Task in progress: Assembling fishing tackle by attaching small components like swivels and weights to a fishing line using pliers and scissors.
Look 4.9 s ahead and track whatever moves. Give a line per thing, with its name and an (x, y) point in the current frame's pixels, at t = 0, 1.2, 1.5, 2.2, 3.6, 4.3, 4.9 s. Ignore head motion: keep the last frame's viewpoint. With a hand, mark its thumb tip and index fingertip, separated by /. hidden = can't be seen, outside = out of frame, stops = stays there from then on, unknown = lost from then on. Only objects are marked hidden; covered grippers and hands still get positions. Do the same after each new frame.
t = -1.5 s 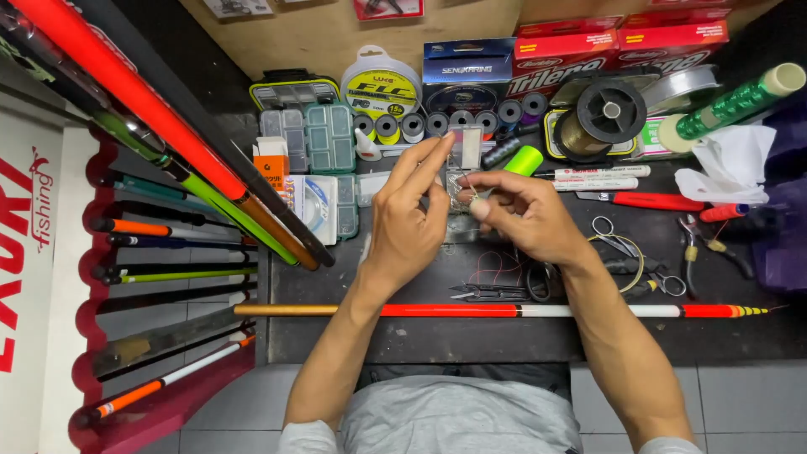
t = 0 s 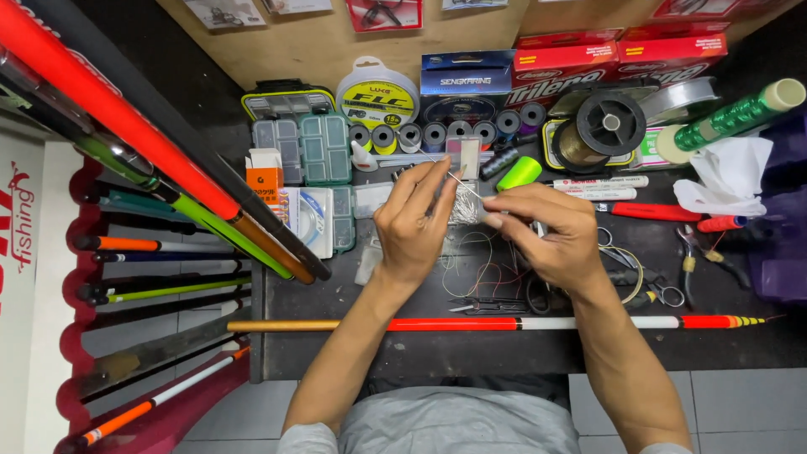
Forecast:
tiny metal swivel: hidden hidden (456, 183) (460, 180) (526, 137) (524, 137) (518, 152)
left hand: (453, 177)/(449, 157) (441, 179)/(446, 169) (443, 181)/(448, 170) (444, 183)/(449, 173) (509, 152)/(514, 121) (504, 157)/(529, 126) (498, 180)/(515, 148)
right hand: (484, 218)/(485, 202) (463, 207)/(466, 203) (470, 203)/(461, 189) (477, 193)/(468, 178) (521, 141)/(556, 158) (523, 149)/(557, 168) (594, 155)/(604, 153)

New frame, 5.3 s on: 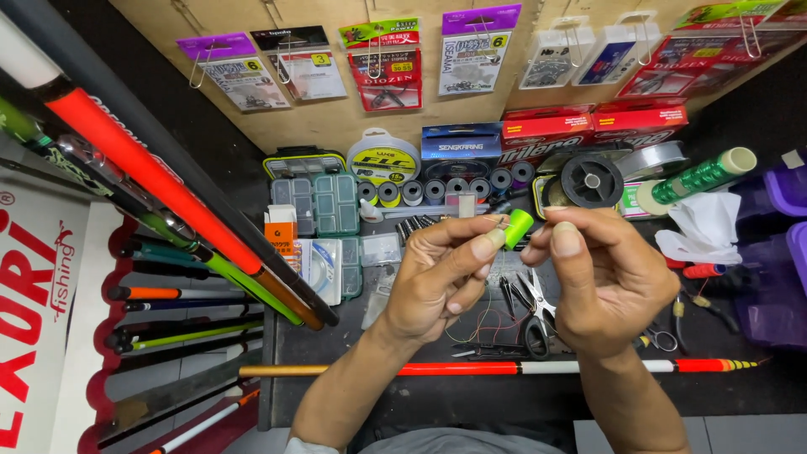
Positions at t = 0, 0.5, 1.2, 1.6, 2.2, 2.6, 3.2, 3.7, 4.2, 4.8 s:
rusty pliers with black wrapped handles: (606, 335) (606, 335) (606, 335) (606, 335) (606, 335) (606, 335) (606, 335) (606, 335) (610, 334) (623, 330)
coil of yellow wire: (595, 323) (595, 323) (595, 323) (595, 323) (595, 323) (595, 323) (633, 287) (626, 283) stops
tiny metal swivel: (503, 223) (523, 249) (517, 237) (519, 239) (488, 216) (498, 226) (495, 235) (493, 237) (491, 234) (483, 232)
left hand: (485, 247)/(498, 225) (504, 266)/(515, 250) (485, 248)/(507, 237) (494, 253)/(508, 241) (482, 241)/(478, 226) (487, 248)/(487, 232) (485, 254)/(481, 241) (482, 257)/(477, 244) (481, 255)/(476, 242) (474, 255)/(469, 241)
right hand: (564, 228)/(554, 214) (524, 268)/(519, 229) (526, 240)/(518, 240) (528, 240)/(522, 244) (638, 245)/(633, 241) (601, 323)/(599, 306) (667, 290)/(673, 269) (596, 358)/(591, 320) (601, 320)/(596, 302) (644, 311)/(622, 305)

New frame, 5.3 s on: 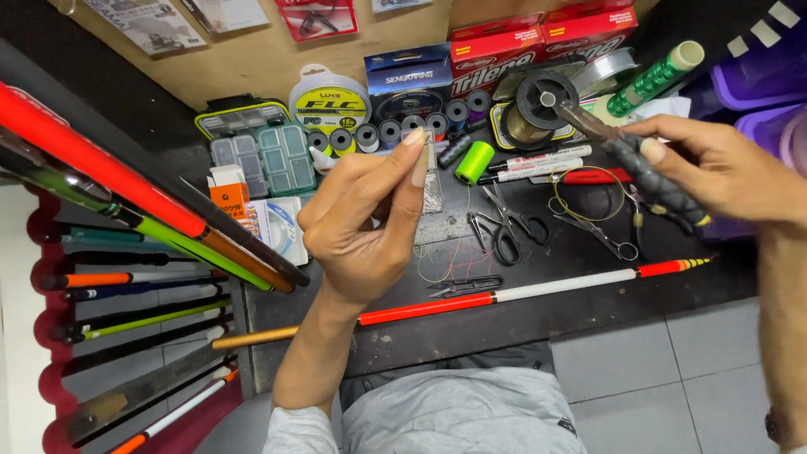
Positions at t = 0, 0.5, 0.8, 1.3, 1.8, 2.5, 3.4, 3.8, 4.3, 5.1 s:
rusty pliers with black wrapped handles: (628, 154) (532, 182) (568, 213) (574, 206) (578, 205) (593, 204) (580, 230) (582, 244) (583, 231) (577, 246)
tiny metal swivel: (425, 132) (437, 155) (465, 185) (485, 201) (495, 197) (506, 195) (499, 214) stops
left hand: (424, 163)/(413, 144) (432, 180)/(423, 162) (453, 202)/(448, 189) (467, 210)/(467, 202) (471, 209)/(478, 198) (470, 204)/(494, 198) (482, 214)/(485, 208) (487, 216)/(493, 217) (476, 214)/(483, 212) (484, 218)/(491, 217)
right hand: (648, 153)/(615, 142) (558, 202)/(510, 206) (549, 240)/(586, 181) (556, 229)/(613, 227) (564, 232)/(624, 233) (609, 209)/(656, 224) (566, 252)/(607, 256) (559, 266)/(588, 271) (562, 248)/(612, 257) (555, 268)/(587, 275)

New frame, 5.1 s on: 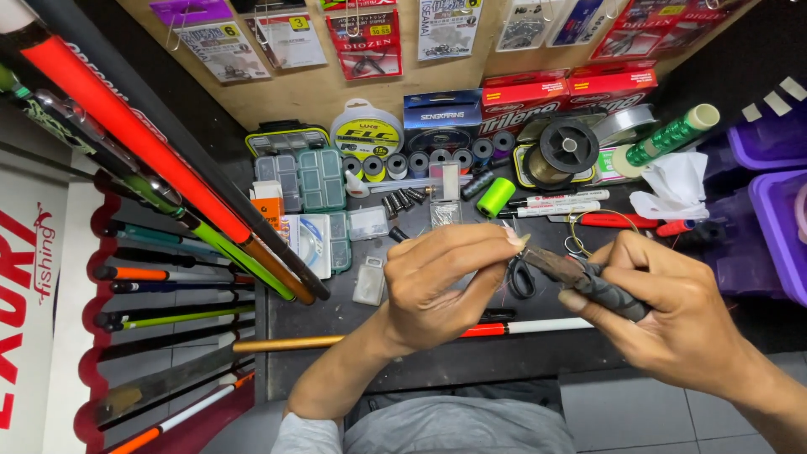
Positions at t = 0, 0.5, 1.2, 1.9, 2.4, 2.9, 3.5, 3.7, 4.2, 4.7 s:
rusty pliers with black wrapped handles: (589, 281) (590, 280) (642, 312) (589, 324) (554, 334) (529, 344) (534, 365) (536, 364) (524, 340) (529, 326)
small translucent plastic case with hang tab: (369, 281) (369, 281) (369, 281) (378, 285) (384, 287) (444, 334) (448, 388) (451, 398) hidden hidden
tiny metal swivel: (521, 251) (524, 249) hidden hidden hidden hidden (464, 354) (468, 353) hidden hidden
left hand: (506, 249)/(514, 248) (509, 248)/(518, 247) (497, 265)/(517, 257) (409, 276)/(388, 265) (388, 293)/(371, 265) (436, 309)/(455, 282) (449, 324)/(476, 337) (459, 329)/(479, 345) (471, 299)/(465, 291) (387, 286)/(373, 273)
right hand: (568, 301)/(597, 311) (565, 290)/(611, 300) (675, 330)/(625, 334) (606, 331)/(586, 350) (564, 337)/(570, 363) (523, 344)/(526, 354) (527, 376)/(530, 366) (529, 376)/(539, 368) (499, 344)/(514, 336) (514, 342)/(544, 317)

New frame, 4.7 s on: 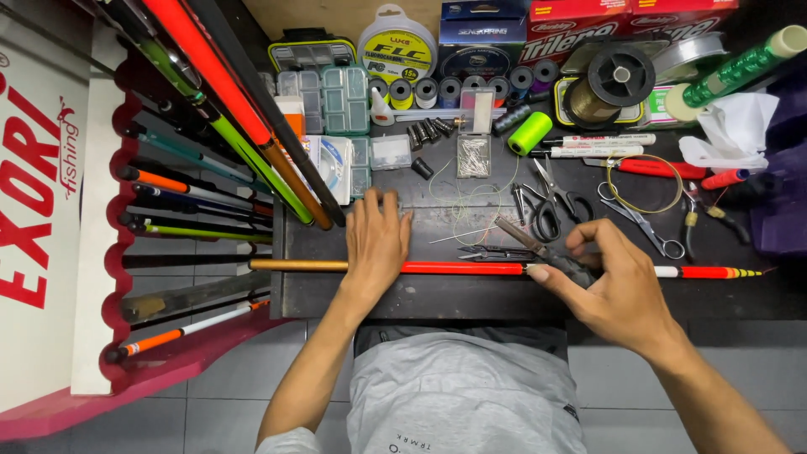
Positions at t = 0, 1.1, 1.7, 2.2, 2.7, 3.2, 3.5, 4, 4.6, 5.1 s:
rusty pliers with black wrapped handles: (555, 259) (559, 268) (564, 249) (563, 253) (566, 264) (576, 263) (581, 266) (582, 265) (582, 209) (591, 175)
tiny metal swivel: hidden (517, 229) (501, 227) (500, 231) (504, 253) hidden hidden hidden hidden hidden
left hand: (408, 214)/(395, 200) (504, 227)/(508, 225) (494, 224)/(495, 220) (495, 225)/(500, 221) (500, 254)/(499, 248) (417, 181)/(419, 175) (414, 185)/(417, 186) (413, 185)/(417, 184) (477, 234)/(475, 223) (497, 246)/(500, 242)
right hand: (538, 273)/(572, 251) (534, 282)/(572, 305) (534, 251)/(591, 281) (542, 261)/(592, 281) (537, 279)/(579, 290) (550, 277)/(586, 289) (553, 281)/(583, 287) (554, 278)/(586, 289) (572, 219)/(600, 232) (583, 196)/(600, 186)

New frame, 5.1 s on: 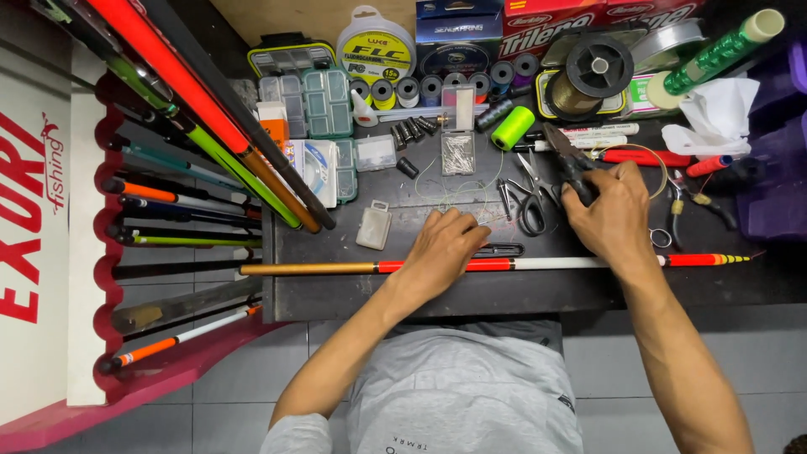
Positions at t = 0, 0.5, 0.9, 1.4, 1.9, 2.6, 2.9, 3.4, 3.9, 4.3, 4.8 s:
left hand: (482, 243)/(485, 238) (450, 224)/(456, 216) (412, 215)/(414, 205) (435, 232)/(434, 224) (426, 239)/(423, 231) (387, 231)/(385, 223) (415, 240)/(408, 232) (432, 248)/(424, 241) (431, 246)/(422, 240) (445, 241)/(448, 234) (469, 235)/(480, 228)
right hand: (567, 189)/(583, 178) (568, 192)/(581, 175) (571, 190)/(584, 177) (510, 215)/(511, 201) (480, 220)/(478, 213) (493, 207)/(492, 194) (512, 218)/(508, 207) (518, 219)/(516, 204) (479, 178)/(474, 164) (465, 149)/(464, 144) (460, 147)/(461, 143)

